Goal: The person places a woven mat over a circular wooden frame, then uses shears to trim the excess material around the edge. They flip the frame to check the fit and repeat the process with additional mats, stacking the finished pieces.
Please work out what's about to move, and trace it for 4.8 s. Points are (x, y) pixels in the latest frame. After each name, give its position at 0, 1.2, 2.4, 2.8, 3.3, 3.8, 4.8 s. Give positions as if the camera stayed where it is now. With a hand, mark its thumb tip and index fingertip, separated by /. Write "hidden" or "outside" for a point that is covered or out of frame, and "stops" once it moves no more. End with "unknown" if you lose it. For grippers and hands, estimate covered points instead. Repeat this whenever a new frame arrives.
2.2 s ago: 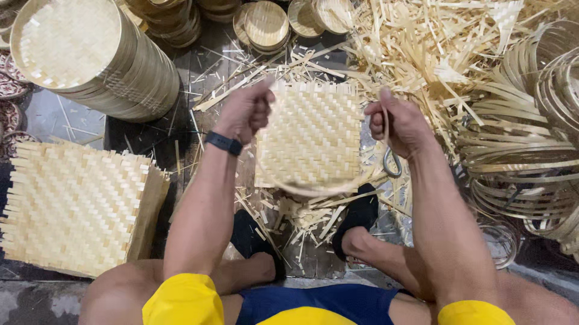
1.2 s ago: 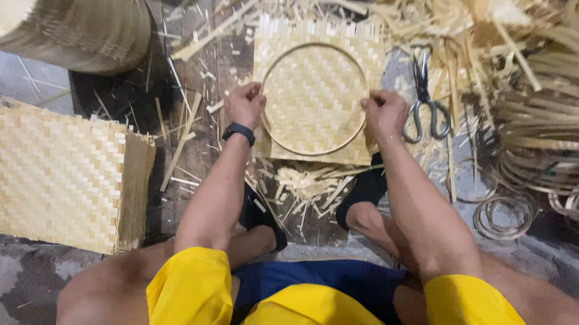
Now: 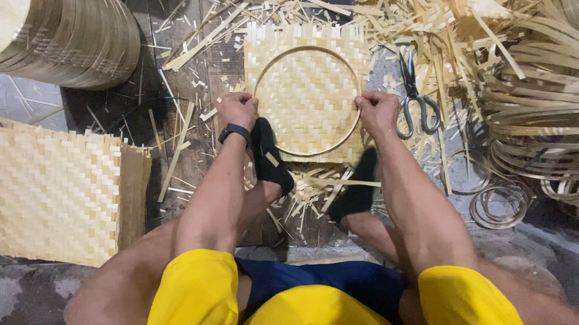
bamboo hoop: (307, 100) (311, 99) (306, 111) (308, 111) (305, 110) (303, 109) (307, 86)
woven bamboo mat: (307, 95) (313, 91) (305, 109) (307, 110) (306, 109) (303, 108) (309, 82)
left hand: (255, 100)/(249, 98) (298, 41)/(296, 46) (314, 47)/(299, 60) (315, 47)/(299, 61) (309, 46)/(303, 56) (265, 64)/(263, 73) (245, 71)/(241, 71)
right hand: (359, 100)/(363, 96) (284, 148)/(280, 124) (339, 58)/(339, 77) (341, 52)/(339, 77) (335, 46)/(344, 47) (273, 50)/(293, 63) (440, 92)/(472, 92)

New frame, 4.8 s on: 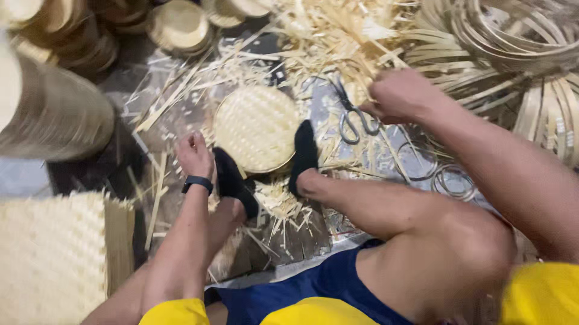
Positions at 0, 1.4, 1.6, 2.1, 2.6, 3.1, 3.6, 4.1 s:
bamboo hoop: (257, 132) (262, 156) (259, 158) (261, 156) (262, 153) (267, 156) stops
woven bamboo mat: (257, 128) (262, 150) (260, 153) (261, 151) (263, 148) (264, 152) stops
metal shears: (351, 112) (351, 112) (343, 126) (349, 148) (319, 157) (323, 148) (316, 140) (324, 141)
left hand: (197, 135)/(195, 135) (280, 167)/(242, 134) (286, 169)/(252, 126) (285, 166)/(258, 128) (289, 146)/(247, 129) (296, 157)/(262, 127) (298, 166)/(270, 131) (299, 165)/(272, 129)
right hand: (357, 113)/(382, 107) (335, 131)/(340, 128) (347, 148)/(359, 130) (347, 168)/(357, 165) (315, 161)/(329, 162) (327, 149)/(337, 148) (322, 149)/(337, 136) (320, 143)/(339, 132)

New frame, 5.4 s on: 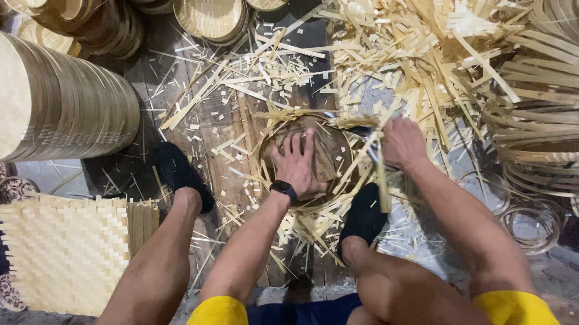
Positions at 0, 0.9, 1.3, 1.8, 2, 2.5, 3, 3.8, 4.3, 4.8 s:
bamboo hoop: (306, 159) (301, 162) (297, 165) (295, 171) (293, 170) (291, 166) (289, 165) stops
round wooden mold: (306, 158) (301, 162) (297, 165) (295, 171) (293, 170) (291, 166) (289, 165) stops
metal shears: (366, 134) (358, 134) (368, 143) (359, 141) (352, 139) (357, 139) (362, 148) (355, 145) (355, 149) (364, 128)
left hand: (325, 189)/(309, 129) (323, 186)/(307, 133) (311, 198)/(314, 143) (326, 165)/(281, 137) (323, 173)/(292, 136) (315, 188)/(307, 141) (316, 166)/(281, 135) (319, 180)/(294, 138) (311, 194)/(306, 146) (309, 195)/(308, 148)
right hand: (375, 137)/(389, 132) (373, 142)/(383, 132) (367, 139)/(381, 135) (363, 147)/(380, 138) (360, 141)/(371, 138) (366, 139)/(377, 136) (362, 140)/(372, 137) (362, 141)/(373, 143) (360, 147)/(369, 142) (370, 133)/(376, 123)

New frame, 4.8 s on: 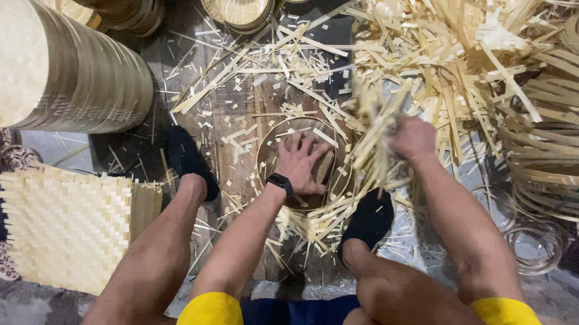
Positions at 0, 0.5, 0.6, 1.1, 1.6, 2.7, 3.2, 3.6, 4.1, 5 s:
bamboo hoop: (304, 164) (315, 164) (318, 166) (319, 165) (313, 169) (312, 144) (314, 133) (337, 124) (343, 126) (300, 134)
woven bamboo mat: hidden hidden hidden hidden hidden hidden (308, 130) (335, 117) (341, 118) (300, 134)
round wooden mold: (304, 164) (316, 165) (320, 167) (322, 166) (312, 169) (312, 144) (325, 138) (345, 137) (350, 142) (368, 175)
metal shears: (385, 131) (428, 127) stops
left hand: (323, 193)/(328, 145) (325, 116)/(315, 116) (333, 121)/(321, 120) (316, 110)/(312, 108) (274, 153)/(269, 151) (291, 186)/(291, 183) (281, 164)/(281, 148) (306, 150)/(303, 129) (322, 141)/(317, 119) (264, 112)/(267, 102)
right hand: (391, 136)/(398, 127) (366, 157)/(369, 153) (358, 156)/(362, 155) (370, 148)/(370, 148) (359, 168)/(360, 171) (341, 175)/(345, 177) (325, 175)/(375, 117) (324, 158)/(375, 119) (330, 158)/(376, 120) (401, 205)/(381, 157)

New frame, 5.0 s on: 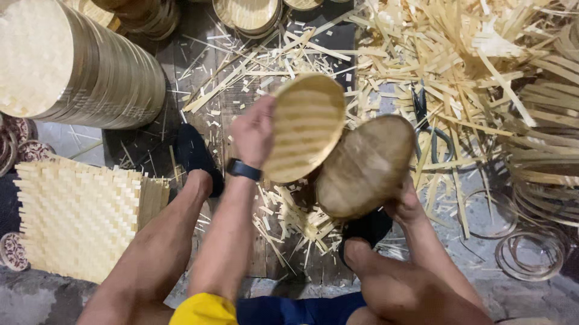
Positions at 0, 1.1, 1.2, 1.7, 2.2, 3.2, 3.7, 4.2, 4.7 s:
bamboo hoop: (302, 128) (318, 133) (317, 136) (277, 93) outside outside outside stops
woven bamboo mat: (302, 128) (316, 133) (315, 136) (277, 93) outside outside outside stops
round wooden mold: (365, 166) hidden hidden (330, 144) (330, 144) (330, 144) (330, 144) (330, 144) hidden
woven bamboo mat: (80, 220) (80, 220) (80, 220) (80, 220) (80, 220) (80, 220) (84, 209) (31, 215) (321, 149)
left hand: (268, 103)/(271, 96) (365, 140)/(352, 120) (374, 155)/(362, 131) (254, 146)/(258, 139) (65, 87)/(65, 81) (65, 92)/(63, 84) (149, 214)/(119, 208) (71, 217)/(69, 221) (318, 210)/(328, 192)
right hand: (397, 195)/(379, 152) (363, 191)/(370, 190) (362, 192)/(370, 191) (368, 185)/(373, 185) (369, 179)/(373, 177) (370, 175)/(377, 175) (372, 176)/(379, 174) (373, 176)/(378, 174) (397, 149)/(380, 150)

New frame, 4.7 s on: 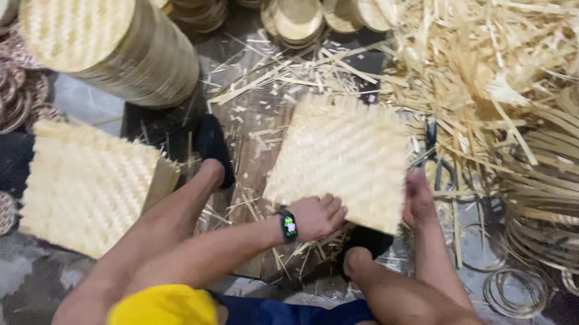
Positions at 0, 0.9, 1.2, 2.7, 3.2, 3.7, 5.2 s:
woven bamboo mat: (339, 162) (336, 154) (332, 158) (357, 166) stops
bamboo hoop: hidden hidden hidden (550, 110) (425, 146) (402, 247) (380, 119)
left hand: (330, 217)/(342, 201) (289, 155)/(284, 158) (284, 150)/(269, 142) (379, 114)/(396, 113) (356, 111)/(372, 113) (351, 125)/(361, 180) (289, 109)/(300, 132)
right hand: (405, 176)/(389, 174) (384, 174)/(396, 173) outside outside (415, 220)/(371, 212) (363, 183)/(371, 177) (499, 111)/(448, 121)

